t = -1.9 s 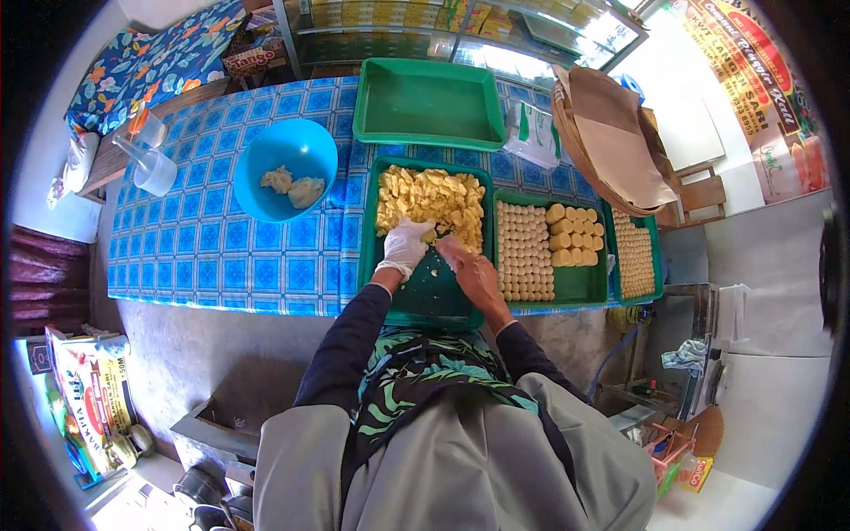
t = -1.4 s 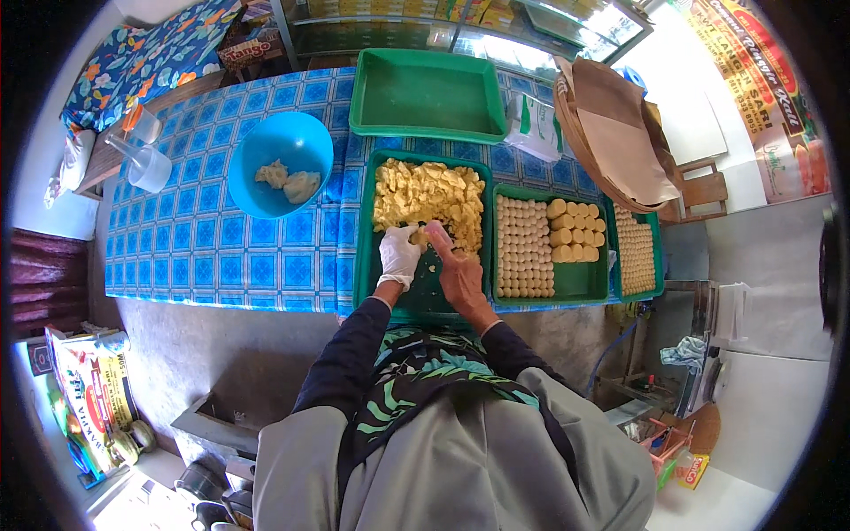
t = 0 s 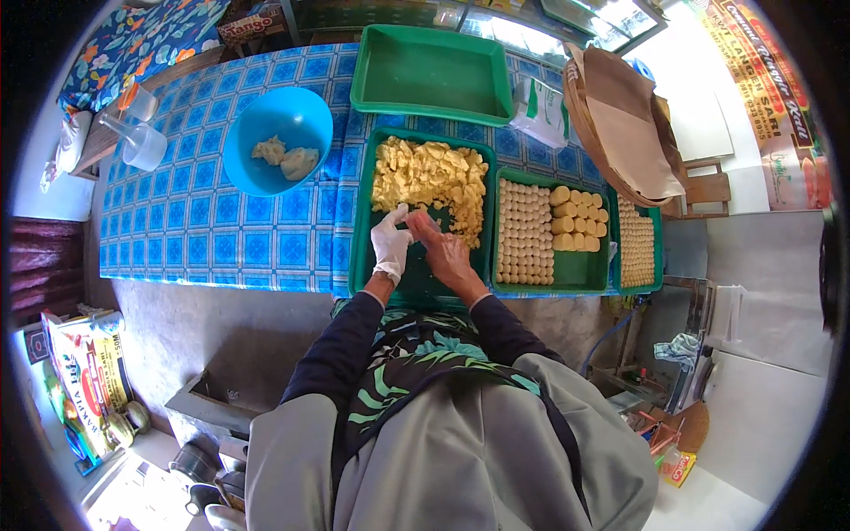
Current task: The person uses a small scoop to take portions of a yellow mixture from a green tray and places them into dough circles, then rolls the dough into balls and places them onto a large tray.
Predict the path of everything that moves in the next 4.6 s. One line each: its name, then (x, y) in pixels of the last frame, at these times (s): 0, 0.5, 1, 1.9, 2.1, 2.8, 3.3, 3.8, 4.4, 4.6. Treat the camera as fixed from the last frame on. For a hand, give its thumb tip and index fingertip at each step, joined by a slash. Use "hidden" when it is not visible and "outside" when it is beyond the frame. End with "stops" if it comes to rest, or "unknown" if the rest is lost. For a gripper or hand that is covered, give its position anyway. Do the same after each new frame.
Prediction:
pink plastic scoop: (424, 230) (452, 246) (440, 231) (453, 219) (427, 225) (440, 249) hidden hidden (440, 267) (440, 267)
small round ring mold: (402, 223) (421, 219) (420, 222) (417, 214) (408, 218) (421, 218) (416, 224) (394, 246) (389, 230) (393, 230)
molded yellow filling disc: hidden hidden hidden hidden hidden hidden (418, 220) (412, 224) (596, 244) (597, 244)
left hand: (409, 234)/(403, 206) (418, 229)/(423, 203) (426, 235)/(418, 210) (423, 228)/(412, 205) (414, 228)/(405, 205) (418, 226)/(423, 207) (419, 233)/(416, 216) (402, 251)/(395, 238) (405, 237)/(393, 219) (405, 237)/(392, 219)
right hand: (432, 248)/(417, 217) (449, 254)/(441, 236) (447, 243)/(440, 211) (455, 237)/(441, 204) (428, 230)/(420, 206) (443, 251)/(440, 236) (416, 225)/(429, 222) (411, 229)/(414, 207) (598, 254)/(607, 254) (600, 254)/(607, 252)

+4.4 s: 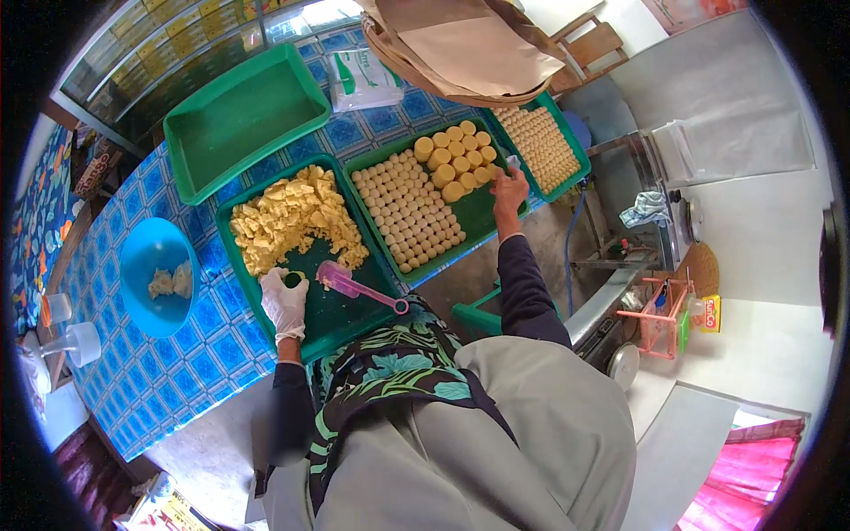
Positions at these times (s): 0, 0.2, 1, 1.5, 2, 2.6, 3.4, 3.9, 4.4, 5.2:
pink plastic scoop: (353, 285) (353, 285) (321, 252) (278, 239) (336, 244) (319, 259) (343, 259) (318, 274) (336, 276) (346, 280)
small round ring mold: (292, 280) (295, 278) (291, 269) (294, 268) (306, 271) (295, 261) (307, 255) (302, 273) (309, 266) (303, 284)
molded yellow filling disc: hidden hidden hidden hidden hidden hidden hidden hidden (302, 273) (293, 288)
left hand: (308, 277)/(289, 268) (308, 277)/(289, 269) (302, 263)/(270, 266) (303, 263)/(274, 265) (318, 266)/(291, 249) (306, 260)/(292, 261) (314, 265)/(302, 239) (313, 278)/(296, 264) (313, 283)/(297, 254) (308, 282)/(291, 272)
right hand: (510, 174)/(520, 168) (513, 173)/(520, 166) (342, 251)/(340, 245) (302, 234)/(283, 230) (360, 255)/(349, 246) (342, 265)/(314, 250) (352, 264)/(337, 253) (329, 283)/(300, 266) (348, 283)/(320, 269) (312, 281)/(316, 264)

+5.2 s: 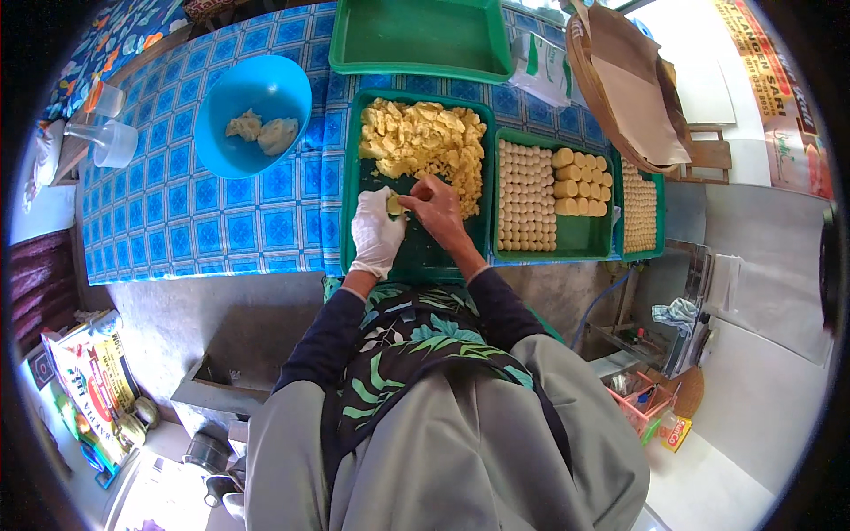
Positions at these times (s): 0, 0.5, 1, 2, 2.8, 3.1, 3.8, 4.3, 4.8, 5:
pink plastic scoop: (438, 225) (444, 230) (444, 230) (439, 224) (401, 194) (422, 212) (456, 229) stops
small round ring mold: (394, 206) (390, 194) (385, 183) (381, 184) (378, 181) (396, 182) (394, 201) (378, 229) (383, 211) (383, 211)
molded yellow filling disc: (394, 204) (423, 207) (604, 214) stops
molded yellow filling disc: hidden hidden hidden hidden hidden hidden (397, 201) (392, 197) (575, 232) (563, 222)
left hand: (400, 207)/(390, 189) (397, 173)/(387, 153) (394, 195)/(386, 173) (380, 189)/(379, 160) (380, 193)/(373, 163) (397, 194)/(395, 165) (395, 205)/(389, 189) (388, 236)/(379, 221) (394, 218)/(381, 203) (395, 218)/(382, 201)
right hand: (401, 208)/(413, 196) (418, 214)/(428, 196) (601, 215)/(616, 209) (452, 236)/(441, 212) (409, 213)/(391, 177) (426, 219)/(409, 193) (391, 200)/(408, 192) (392, 202)/(392, 181) (570, 230)/(588, 225) (559, 227)/(582, 215)

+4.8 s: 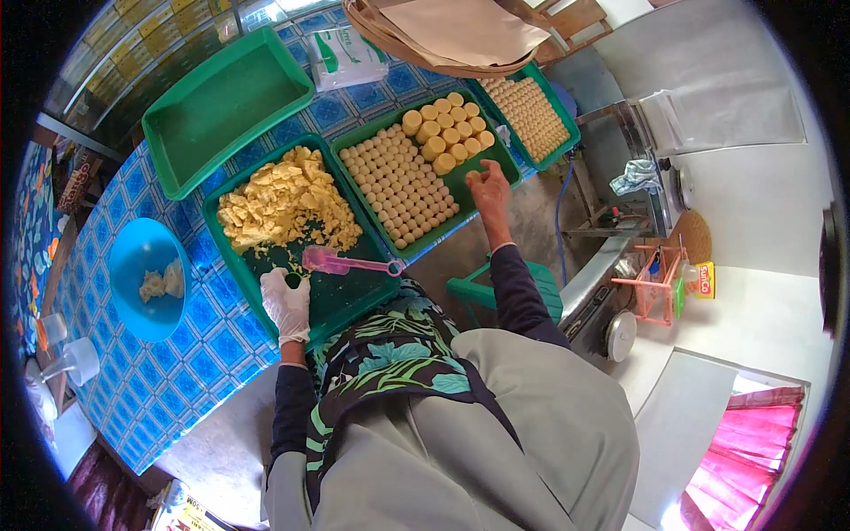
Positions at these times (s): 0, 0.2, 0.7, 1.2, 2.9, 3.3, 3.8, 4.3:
pink plastic scoop: (343, 263) (343, 263) (343, 263) (324, 263) (309, 279) (342, 273) stops
small round ring mold: (292, 280) (292, 280) (263, 242) (286, 258) (287, 254) (285, 270) (297, 295) (295, 281)
molded yellow filling disc: (473, 178) (456, 176) (454, 177) (452, 179) (452, 179) (452, 179) (452, 179) hidden
molded yellow filling disc: hidden hidden hidden hidden hidden hidden (283, 273) (456, 175)
left hand: (305, 279)/(286, 274) (305, 278)/(286, 273) (268, 239)/(250, 225) (297, 256)/(276, 248) (292, 263)/(276, 242) (290, 271)/(283, 256) (308, 299)/(292, 286) (308, 282)/(288, 271)
right hand: (468, 179)/(484, 162) (457, 183)/(473, 157) (429, 183)/(432, 162) (351, 269)/(328, 251) (329, 262)/(307, 253) (285, 269)/(294, 256) (290, 274)/(277, 263) (455, 178)/(470, 154)

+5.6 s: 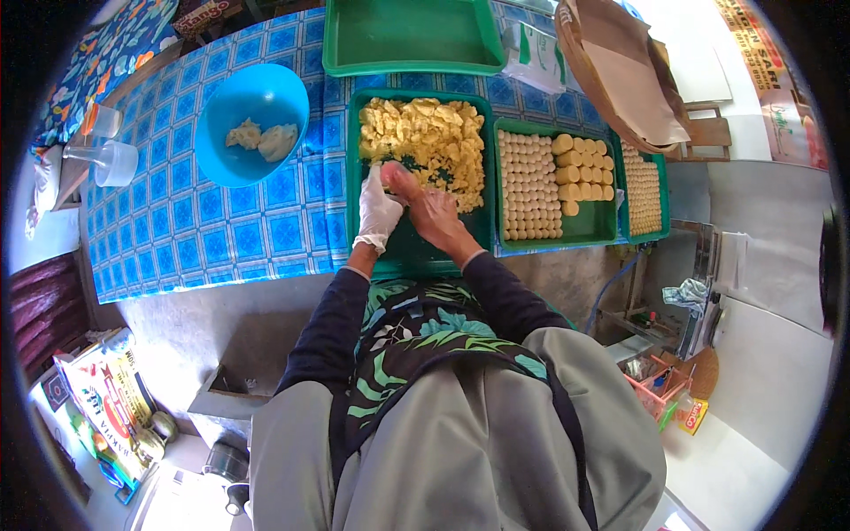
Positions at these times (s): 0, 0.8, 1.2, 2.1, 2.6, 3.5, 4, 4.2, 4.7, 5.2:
pink plastic scoop: (405, 186) (406, 184) (433, 206) (468, 219) (468, 219) (468, 219) (448, 198) (409, 180) (414, 192) (407, 186)
small round ring mold: (388, 186) (387, 184) (408, 182) (393, 225) (391, 209) (398, 189) (401, 178) (392, 179) (396, 172) (388, 179)
left hand: (402, 195)/(379, 165) (401, 191)/(390, 156) (406, 195)/(411, 165) (398, 233)/(391, 216) (400, 218)/(388, 197) (423, 157)/(420, 139) (411, 186)/(398, 170) (405, 189)/(387, 163) (397, 190)/(385, 153) (404, 194)/(386, 164)
right hand: (417, 205)/(399, 175) (413, 192)/(396, 170) (444, 216)/(426, 194) (398, 209)/(394, 190) (569, 206)/(592, 198) (534, 211)/(555, 191) (444, 220)/(436, 198) (425, 201)/(411, 185) (420, 198)/(411, 184) (410, 190)/(405, 181)

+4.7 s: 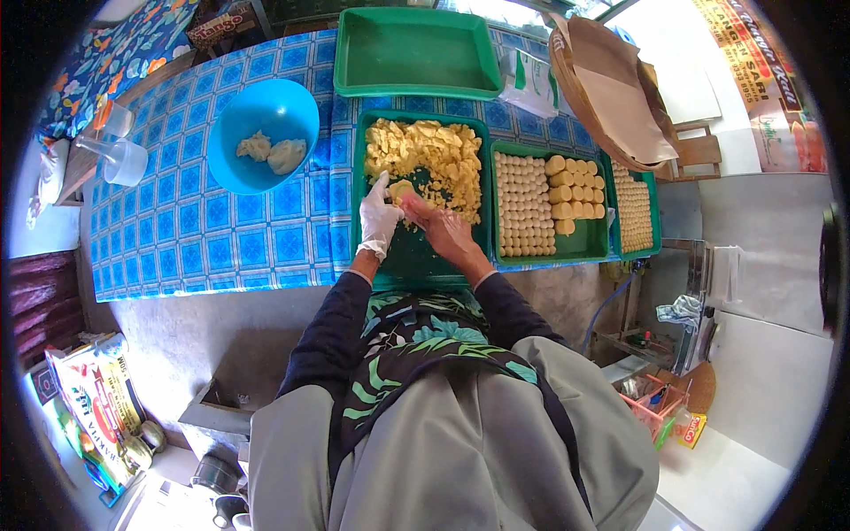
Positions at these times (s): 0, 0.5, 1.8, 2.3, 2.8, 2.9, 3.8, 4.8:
pink plastic scoop: (417, 208) (411, 202) (460, 238) (460, 238) (460, 238) (460, 238) (460, 238) (415, 209)
small round ring mold: (397, 192) (390, 199) (401, 210) (388, 241) (388, 243) (388, 243) hidden (391, 205)
molded yellow filling disc: hidden hidden (402, 207) (433, 204) (467, 200) (540, 217) (570, 227) (570, 227)
left hand: (398, 209)/(387, 174) (404, 214)/(388, 185) (401, 216)/(397, 200) (395, 246)/(389, 234) (393, 248)/(385, 232) (394, 248)/(387, 231) (409, 171)/(401, 155) (396, 219)/(381, 187)
right hand: (420, 217)/(411, 204) (410, 209)/(406, 201) (395, 212)/(411, 206) (393, 215)/(394, 196) (465, 208)/(477, 188) (527, 217)/(545, 201) (478, 237)/(485, 214) (417, 224)/(410, 208)

